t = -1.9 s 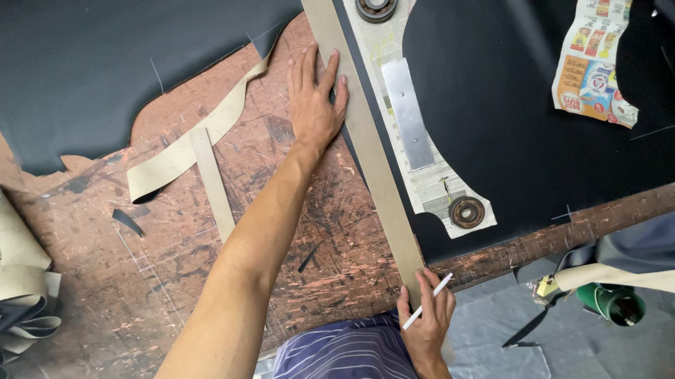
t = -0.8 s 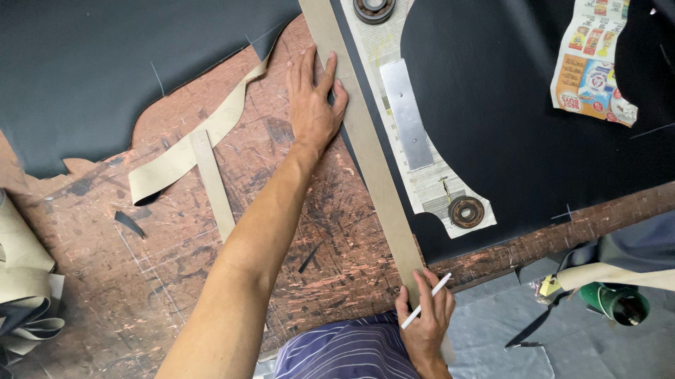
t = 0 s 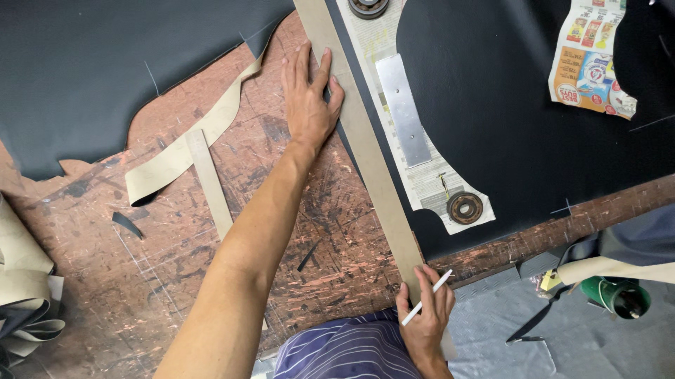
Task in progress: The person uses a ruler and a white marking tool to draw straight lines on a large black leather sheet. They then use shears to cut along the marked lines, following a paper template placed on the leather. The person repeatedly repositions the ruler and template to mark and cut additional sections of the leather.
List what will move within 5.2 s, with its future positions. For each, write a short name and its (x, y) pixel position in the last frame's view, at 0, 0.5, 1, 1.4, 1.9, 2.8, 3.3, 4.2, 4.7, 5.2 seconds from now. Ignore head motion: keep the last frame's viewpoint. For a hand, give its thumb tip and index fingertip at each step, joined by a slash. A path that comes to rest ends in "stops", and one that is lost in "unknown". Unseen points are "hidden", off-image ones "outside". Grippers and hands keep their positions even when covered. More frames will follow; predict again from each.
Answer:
long wide beige ruler: (366, 148) (367, 147) (368, 146) (366, 145) (365, 141) (363, 138) (355, 137) (380, 141) (531, 110) (496, 121)
white marking pen: (427, 297) (427, 297) (426, 295) (427, 294) (449, 209) outside (405, 186) (519, 295) (606, 280) (591, 273)
left hand: (332, 80)/(328, 51) (335, 79)/(330, 49) (335, 77)/(330, 47) (334, 75)/(331, 46) (362, 134)/(324, 42) (349, 135)/(330, 54) (349, 136)/(325, 57) (336, 91)/(303, 64) (445, 162)/(420, 93) (444, 162)/(412, 96)
right hand: (404, 288)/(418, 269) (404, 287)/(417, 268) (403, 285)/(416, 267) (405, 286)/(417, 268) (440, 202)/(445, 188) outside (398, 185)/(393, 172) (494, 298)/(500, 295) (585, 268)/(585, 271) (567, 270)/(574, 266)

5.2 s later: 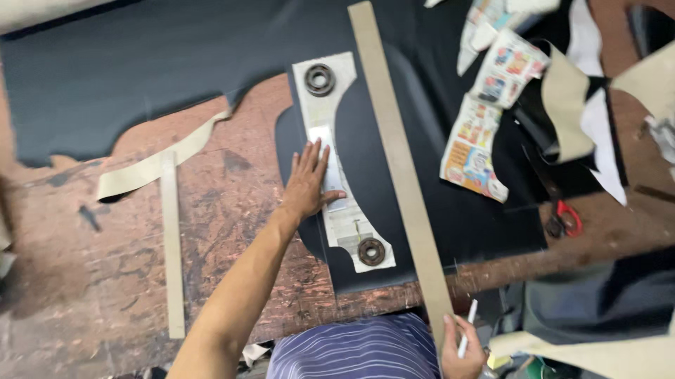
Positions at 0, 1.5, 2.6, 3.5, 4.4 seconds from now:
white marking pen: (467, 327) (429, 297) (434, 294) (428, 295) (428, 295)
left hand: (346, 198)/(327, 145) (388, 185)/(378, 118) stops
right hand: (447, 321)/(455, 319) (399, 294)/(417, 278) stops

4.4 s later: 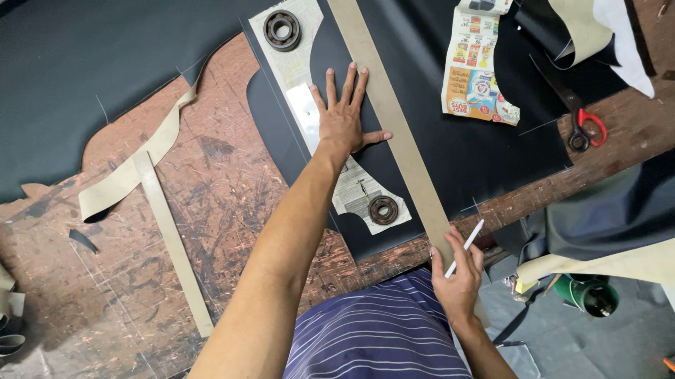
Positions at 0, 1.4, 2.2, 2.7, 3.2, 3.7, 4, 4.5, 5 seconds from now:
long wide beige ruler: (400, 139) (402, 138) (402, 143) (401, 141) (406, 143) (398, 135) (393, 127) (388, 122) (393, 131)
white marking pen: (464, 248) (466, 246) (475, 242) (437, 244) (419, 209) (417, 154) (343, 45) outside (493, 230)
right hand: (434, 252)/(447, 233) (436, 250)/(448, 231) (451, 249)/(455, 229) (434, 249)/(434, 230) (417, 213)/(418, 199) (416, 158)/(414, 141) (340, 49)/(337, 31) outside (467, 238)/(476, 228)

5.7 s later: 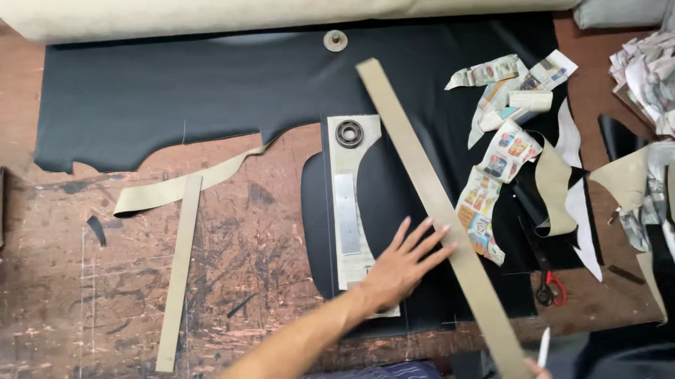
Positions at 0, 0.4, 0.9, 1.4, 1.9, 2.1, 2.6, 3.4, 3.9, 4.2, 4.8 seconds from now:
long wide beige ruler: (451, 230) (388, 114) (391, 80) (374, 78) (368, 83) (366, 84) stops
white marking pen: (543, 351) (552, 152) (472, 52) (458, 59) (459, 64) (458, 64) (459, 67) (460, 67) (460, 64) (466, 45) (403, 80)
left hand: (413, 276)/(453, 245) (361, 124)/(397, 94) (340, 102)/(329, 81) (350, 107)/(316, 85) (352, 108)/(319, 90) (351, 108)/(318, 90) (351, 109)/(320, 92) (352, 110)/(320, 94) (349, 111)/(319, 97) (336, 109)/(321, 98) (330, 110)/(321, 97)
right hand: (491, 347)/(509, 323) (533, 190)/(535, 159) (472, 88)/(463, 64) (447, 82)/(447, 68) (448, 85)/(448, 71) (448, 85)/(447, 70) (449, 88)/(448, 74) (450, 88)/(451, 76) (449, 86)/(448, 69) (454, 59)/(457, 40) (401, 86)/(394, 80)

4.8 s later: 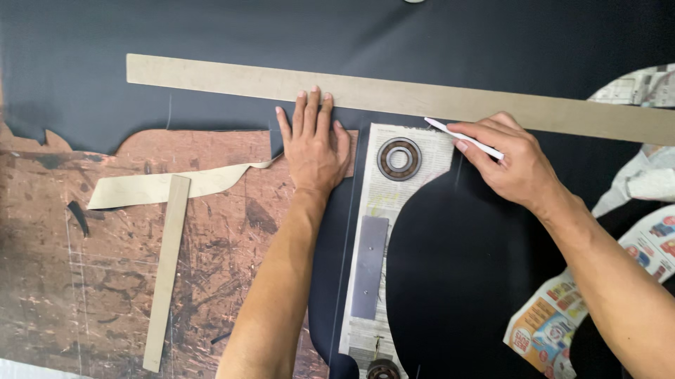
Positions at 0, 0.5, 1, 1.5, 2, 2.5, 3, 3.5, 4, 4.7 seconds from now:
white marking pen: (464, 138) (467, 130) (585, 246) (410, 324) (403, 312) (429, 317) (422, 311) (415, 316) (417, 305) (414, 314)
rusty round bearing weight: (384, 373) (384, 373) (384, 373) (384, 373) outside (400, 369) stops
left hand: (337, 125)/(328, 95) (338, 130)/(332, 99) (320, 139)/(316, 117) outside/(363, 367) outside/(366, 355) outside/(365, 352) (370, 378)/(364, 340) outside/(364, 341) (370, 373)/(366, 336) (368, 374)/(364, 336)
right hand: (456, 148)/(450, 128) (466, 143)/(460, 129) (580, 291)/(581, 277) outside/(395, 370) outside outside/(391, 371) (390, 377)/(383, 361) outside/(378, 367) (386, 374)/(380, 360) outside/(376, 370)

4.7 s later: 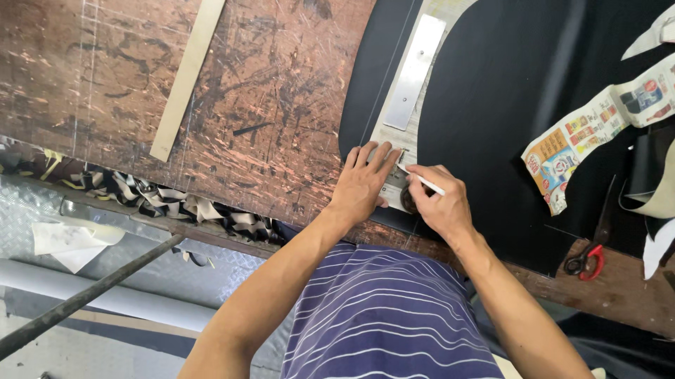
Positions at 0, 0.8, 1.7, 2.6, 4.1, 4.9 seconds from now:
white marking pen: (422, 180) (425, 175) (432, 194) (480, 149) stops
red-handled shears: (596, 239) (596, 239) (596, 239) (604, 250) (342, 295) (329, 271)
left hand: (382, 205)/(396, 150) (380, 204)/(395, 149) (385, 206)/(397, 153) (341, 213)/(337, 196) (341, 210)/(369, 206) (327, 211)/(367, 200)
right hand: (411, 180)/(408, 169) (414, 173)/(412, 162) (408, 212)/(416, 184) (587, 254)/(620, 246) (323, 329)/(325, 317) (297, 298)/(309, 291)

